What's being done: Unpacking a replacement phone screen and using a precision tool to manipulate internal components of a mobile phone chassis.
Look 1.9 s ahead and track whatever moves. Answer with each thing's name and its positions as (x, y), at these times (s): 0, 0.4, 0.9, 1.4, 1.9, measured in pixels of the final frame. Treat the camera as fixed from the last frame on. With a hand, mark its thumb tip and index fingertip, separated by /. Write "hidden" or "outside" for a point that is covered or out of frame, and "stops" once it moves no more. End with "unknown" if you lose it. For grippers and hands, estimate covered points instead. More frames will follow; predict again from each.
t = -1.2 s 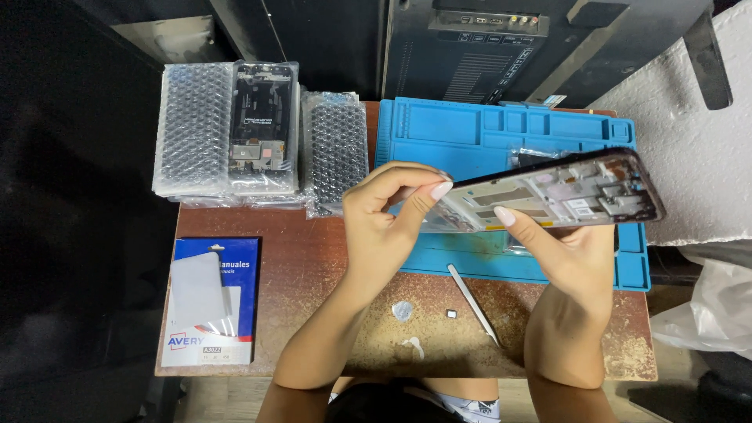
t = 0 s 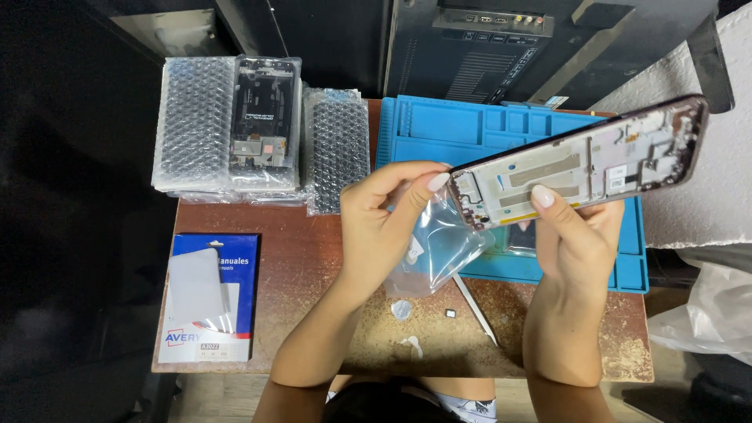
phone screen assembly with metal frame: (578, 166) (565, 174) (561, 191) (616, 196) (618, 211)
clear plastic bag: (435, 242) (431, 237) (435, 241) (458, 204) (453, 206)
left hand: (437, 179)/(443, 168) (418, 171)/(417, 160) (428, 173)/(425, 159) (497, 234)/(458, 136) (489, 233)/(468, 149)
right hand: (539, 192)/(556, 165) (523, 202)/(541, 157) (519, 211)/(543, 157) (557, 200)/(621, 145) (561, 212)/(637, 149)

